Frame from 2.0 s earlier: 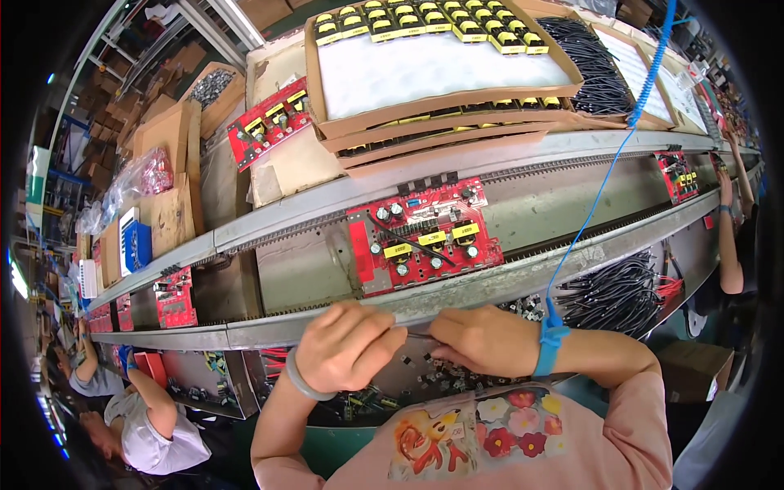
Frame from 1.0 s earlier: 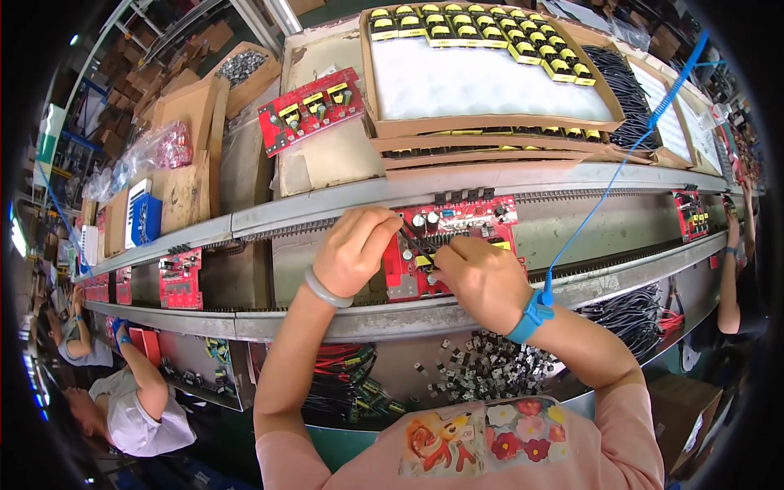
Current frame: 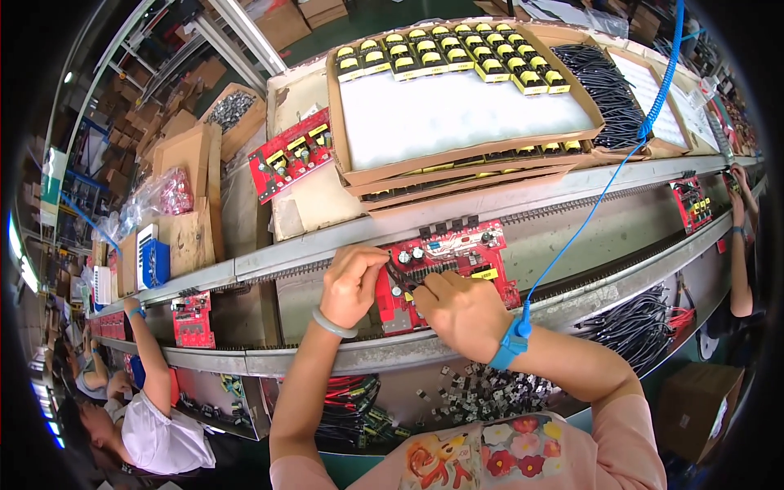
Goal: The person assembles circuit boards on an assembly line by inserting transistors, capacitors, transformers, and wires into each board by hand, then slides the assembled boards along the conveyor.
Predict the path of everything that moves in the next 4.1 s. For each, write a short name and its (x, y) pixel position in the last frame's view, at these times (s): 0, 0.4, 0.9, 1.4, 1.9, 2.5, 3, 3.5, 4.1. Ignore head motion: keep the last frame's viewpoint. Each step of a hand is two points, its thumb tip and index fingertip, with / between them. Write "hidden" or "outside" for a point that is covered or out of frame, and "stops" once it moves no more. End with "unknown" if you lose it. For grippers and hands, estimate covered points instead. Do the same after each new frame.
red circuit board with yellow transformers: (446, 272) (446, 272) (446, 272) (438, 265) (450, 249) (561, 233) (600, 213) (618, 205) (628, 203)
left hand: (376, 264)/(382, 259) (374, 260)/(380, 258) (375, 260)/(379, 259) (405, 245)/(404, 245) (395, 240)/(400, 236) (355, 226)/(358, 218) (354, 225)/(358, 221) stops
right hand: (432, 308)/(432, 305) (427, 312)/(428, 307) (427, 314)/(429, 310) (435, 308)/(433, 297) (401, 325)/(401, 309) (525, 281)/(536, 267) (585, 248)/(595, 238) (604, 241)/(614, 226) (614, 235)/(631, 216)

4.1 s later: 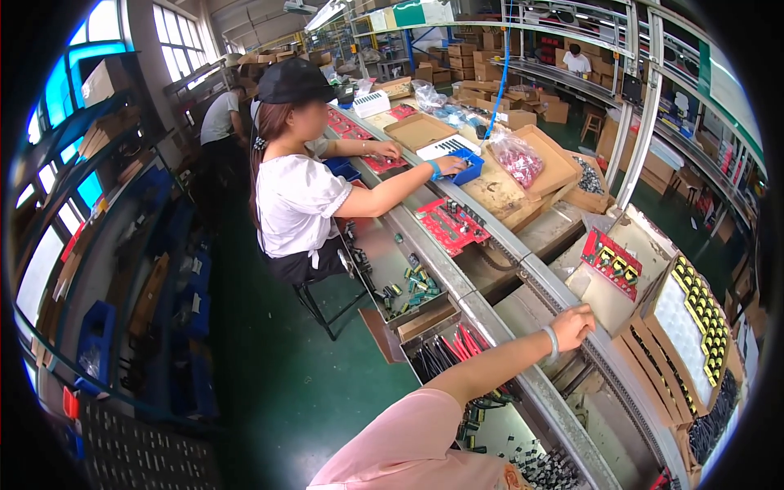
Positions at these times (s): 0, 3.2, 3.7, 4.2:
red circuit board without transformers: (452, 224) (479, 256) (483, 256) (481, 266)
left hand: (583, 328)/(589, 330) (512, 288)/(508, 284) (514, 289)/(507, 284) (439, 240)/(442, 237)

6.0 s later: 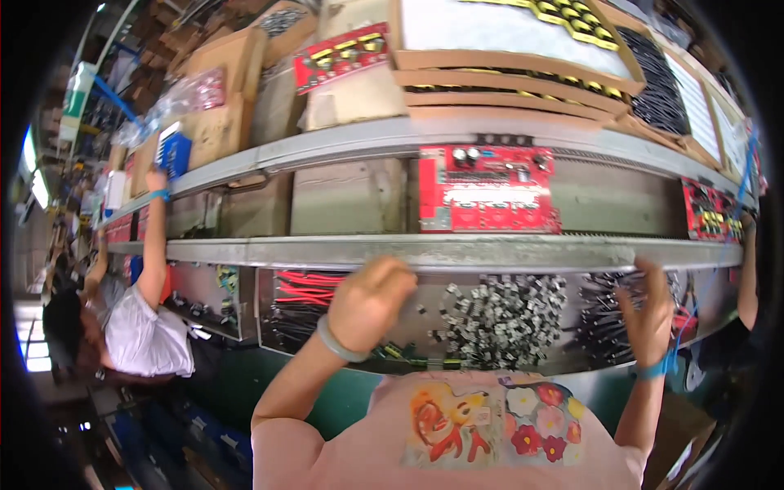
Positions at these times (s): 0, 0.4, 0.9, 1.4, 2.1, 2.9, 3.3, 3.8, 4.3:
left hand: (409, 294)/(414, 278) (472, 340)/(491, 293) (488, 293)/(495, 282) (490, 267)/(504, 257) (492, 234)/(500, 227) (488, 251)/(497, 234) (484, 287)/(488, 274) (460, 306)/(461, 299) (456, 307)/(458, 299)
right hand: (626, 299)/(642, 267) (557, 327)/(559, 283) (544, 288)/(538, 277) (544, 276)/(535, 266) (544, 250)/(540, 241) (550, 249)/(545, 237) (557, 262)/(561, 244) (567, 236)/(567, 227) (551, 239)/(550, 232)

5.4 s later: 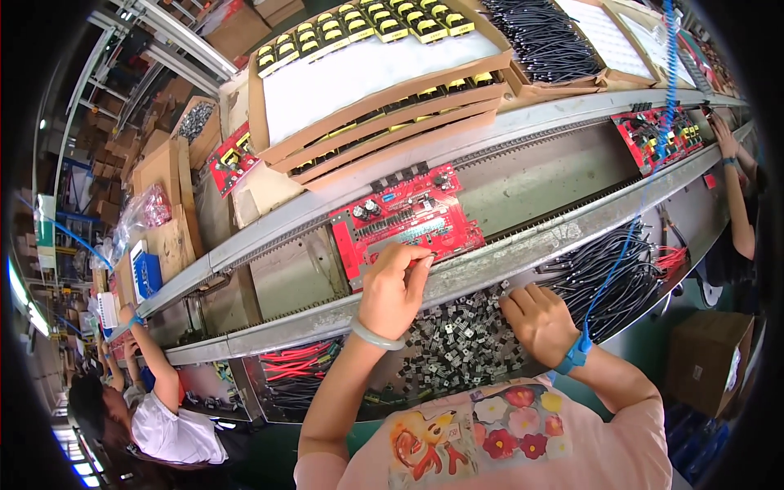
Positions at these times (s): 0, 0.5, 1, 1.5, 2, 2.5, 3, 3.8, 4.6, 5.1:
small metal terminal clip: hidden hidden hidden (477, 328) (445, 265) (424, 258) hidden hidden hidden hidden
left hand: (427, 260)/(424, 255) (434, 257)/(430, 253) (435, 256)/(432, 252) (441, 259)/(440, 255) (410, 285)/(412, 269) (396, 289)/(397, 279) (394, 287)/(391, 272) (400, 268)/(397, 264) (407, 271)/(403, 267) (412, 279)/(411, 271)
right hand: (513, 321)/(512, 311) (515, 322)/(512, 311) (502, 330)/(494, 321) (494, 336)/(486, 329) (459, 271)/(455, 263) (435, 255)/(433, 253) (442, 256)/(437, 254) (475, 336)/(476, 331) (476, 338)/(463, 330) (462, 323)/(459, 318)

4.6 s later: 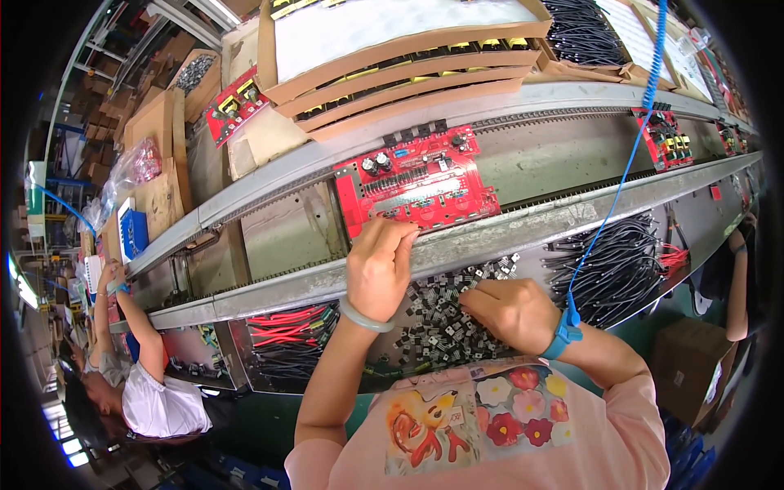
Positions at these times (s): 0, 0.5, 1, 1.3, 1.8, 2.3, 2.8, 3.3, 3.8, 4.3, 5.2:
green cylindrical capacitor: hidden hidden hidden hidden hidden hidden hidden (377, 349) (377, 338) (468, 260) (477, 194)
left hand: (414, 234)/(411, 230) (419, 243)/(419, 234) (441, 317)/(452, 303) (439, 316)/(453, 300) (374, 274)/(367, 260) (380, 245)/(376, 239) (380, 242)/(377, 238) (381, 236)/(380, 232) (385, 244)/(386, 238) (354, 380)/(368, 364) (359, 339)/(361, 321)
right hand: (482, 313)/(469, 303) (470, 295)/(469, 289) (419, 229)/(419, 228) (417, 227)/(420, 227) (418, 237)/(414, 233) (393, 383)/(382, 378) (384, 362)/(377, 351) (378, 358)/(364, 341) (374, 347)/(372, 347) (459, 286)/(462, 266) (493, 197)/(480, 186)

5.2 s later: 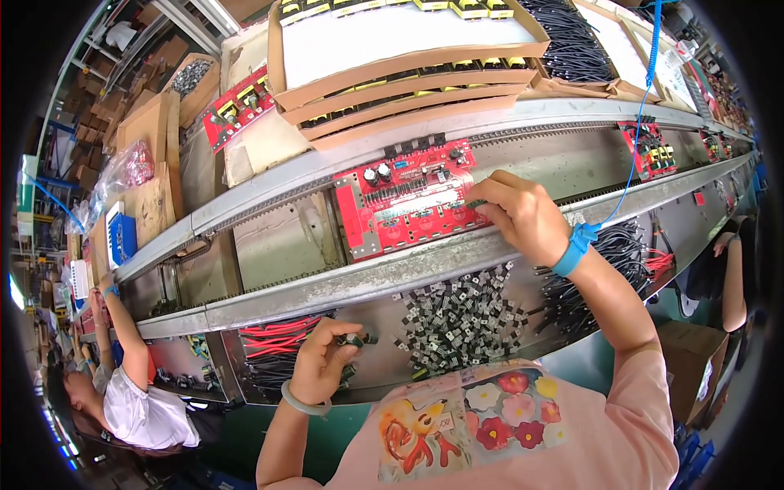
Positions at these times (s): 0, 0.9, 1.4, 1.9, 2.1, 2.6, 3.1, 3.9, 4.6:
green cylindrical capacitor: (348, 339) (378, 357) (372, 310) (406, 222) (408, 220) (409, 221) (415, 221) (426, 222) hidden
green cylindrical capacitor: hidden hidden hidden (523, 204) (525, 203) (526, 205) (526, 205) (518, 206) (405, 224)
left hand: (355, 349)/(358, 331) (375, 368)/(387, 352) (369, 317)/(371, 290) (400, 231)/(400, 208) (402, 229)/(405, 209) (405, 229)/(406, 210) (411, 232)/(426, 216) (373, 232)/(382, 201) (347, 258)/(335, 252)
right hand: (488, 208)/(476, 197) (489, 215)/(472, 209) (462, 221)/(453, 210) (508, 209)/(502, 178) (507, 204)/(503, 180) (509, 204)/(504, 188) (508, 205)/(505, 189) (503, 209)/(489, 182) (412, 232)/(403, 221)

